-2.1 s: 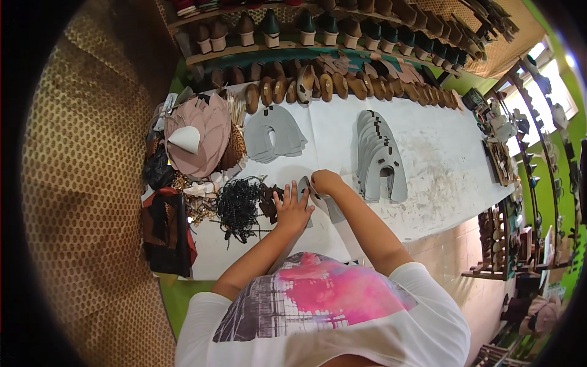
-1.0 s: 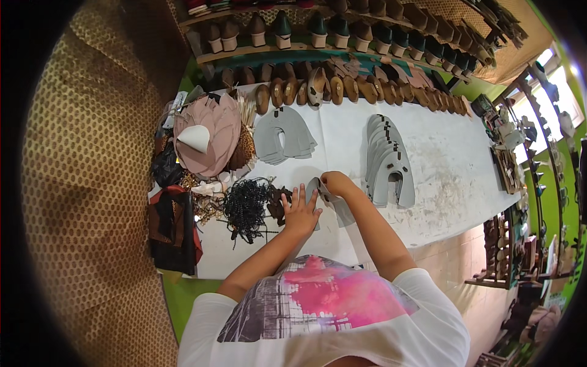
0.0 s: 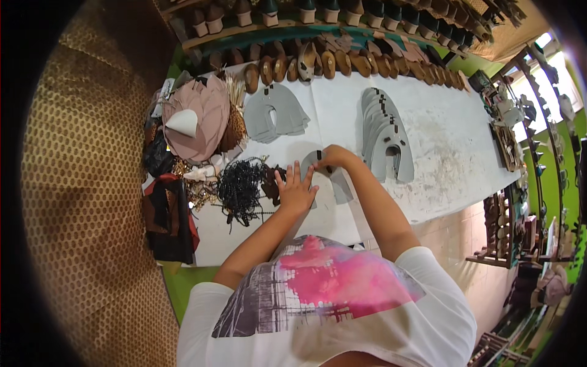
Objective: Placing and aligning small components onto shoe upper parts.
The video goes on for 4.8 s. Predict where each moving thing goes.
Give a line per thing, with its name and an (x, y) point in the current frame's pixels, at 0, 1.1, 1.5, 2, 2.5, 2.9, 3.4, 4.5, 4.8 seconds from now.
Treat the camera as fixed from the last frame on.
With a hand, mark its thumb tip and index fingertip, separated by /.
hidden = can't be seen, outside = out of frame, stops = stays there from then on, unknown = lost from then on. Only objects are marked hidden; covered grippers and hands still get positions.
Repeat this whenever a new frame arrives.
grey U-shaped shoe upper: (320, 165) (319, 166) (319, 167) (319, 165) (320, 167) (335, 166) (397, 144) (389, 143) (392, 143)
left hand: (316, 188)/(311, 166) (315, 188)/(308, 166) (314, 190)/(308, 166) (310, 190)/(308, 167) (302, 179)/(296, 168) (311, 174)/(305, 175) (373, 148)/(366, 149) (370, 156)/(364, 134) (316, 160)/(310, 150)
right hand: (314, 169)/(326, 164) (330, 178)/(332, 167) (325, 179)/(326, 167) (315, 183)/(315, 168) (338, 175)/(347, 158) (345, 168)/(345, 167) (404, 147)/(403, 143) (383, 151)/(392, 131) (341, 161)/(340, 144)

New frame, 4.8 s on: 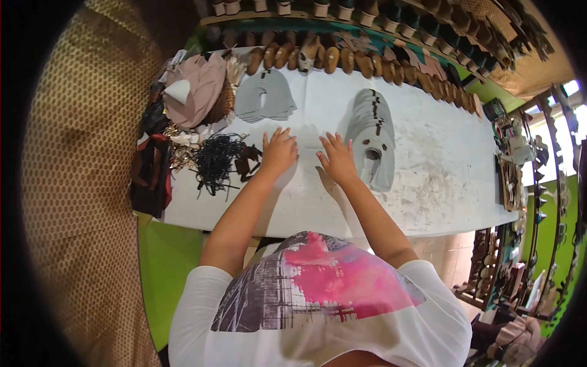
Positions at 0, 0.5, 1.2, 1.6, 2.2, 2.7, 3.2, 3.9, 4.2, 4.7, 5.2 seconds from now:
grey U-shaped shoe upper: (263, 86) (263, 86) (264, 87) (270, 107) (294, 160) stops
small dark brown strip: hidden hidden hidden hidden hidden hidden hidden (282, 154) (291, 163) (301, 168) (306, 160)
left hand: (296, 149)/(293, 138) (243, 114)/(244, 111) (250, 115)/(249, 113) (258, 122)/(255, 120) (287, 189)/(286, 170) (293, 177)/(290, 157) (258, 150)/(257, 145) (276, 157)/(275, 155) (290, 167)/(289, 164) (293, 175)/(291, 169) (286, 163)/(282, 148)
right hand: (319, 154)/(323, 137) (279, 126)/(279, 121) (280, 114)/(281, 114) (302, 120)/(297, 117) (309, 187)/(310, 175) (299, 176)/(304, 158) (302, 174)/(305, 161) (291, 164)/(292, 160) (293, 161)/(293, 162) (304, 163)/(301, 164) (308, 161)/(309, 160)

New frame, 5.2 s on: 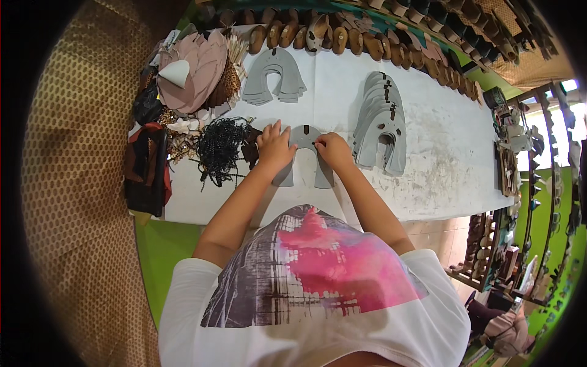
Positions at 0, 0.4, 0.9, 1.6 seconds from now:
left hand: (294, 147)/(289, 130) (301, 143)/(295, 130) (308, 143)/(299, 135) (316, 153)/(307, 149)
right hand: (317, 144)/(318, 142) (317, 149)/(316, 145) (314, 155)/(315, 147) (320, 162)/(319, 153)

